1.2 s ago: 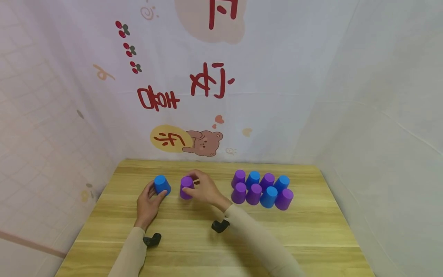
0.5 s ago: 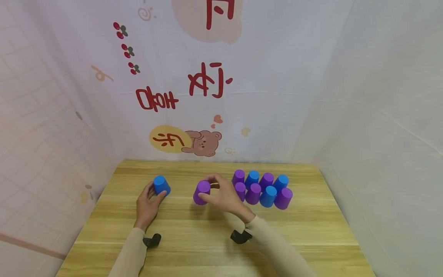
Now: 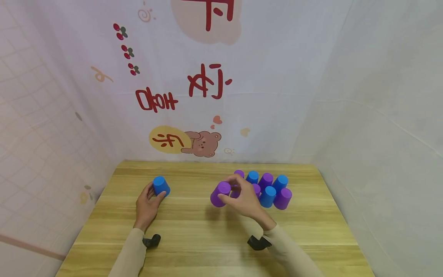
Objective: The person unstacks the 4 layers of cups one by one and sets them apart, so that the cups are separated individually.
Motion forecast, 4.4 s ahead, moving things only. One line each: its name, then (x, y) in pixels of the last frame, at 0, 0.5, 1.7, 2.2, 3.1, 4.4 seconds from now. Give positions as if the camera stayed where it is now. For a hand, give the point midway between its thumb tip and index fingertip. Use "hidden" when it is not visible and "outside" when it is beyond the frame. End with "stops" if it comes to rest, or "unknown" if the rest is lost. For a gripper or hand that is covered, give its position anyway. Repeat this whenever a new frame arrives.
purple plastic cup: (221, 195) (243, 199) (289, 207) (293, 210) (290, 215) (289, 214)
right hand: (220, 191) (246, 195) (294, 204) (297, 207) (294, 211) (292, 211)

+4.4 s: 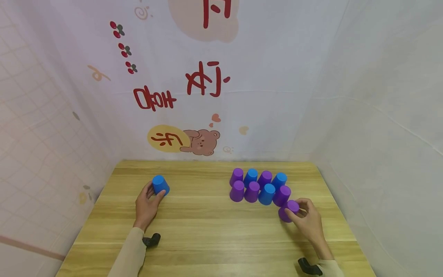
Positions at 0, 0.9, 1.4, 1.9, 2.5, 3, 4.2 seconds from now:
blue plastic cup: (161, 185) (170, 183) (195, 187) (220, 197) (244, 212) (255, 214) (268, 211)
left hand: (156, 187) (167, 184) (193, 188) (219, 198) (245, 213) (258, 215) (269, 212)

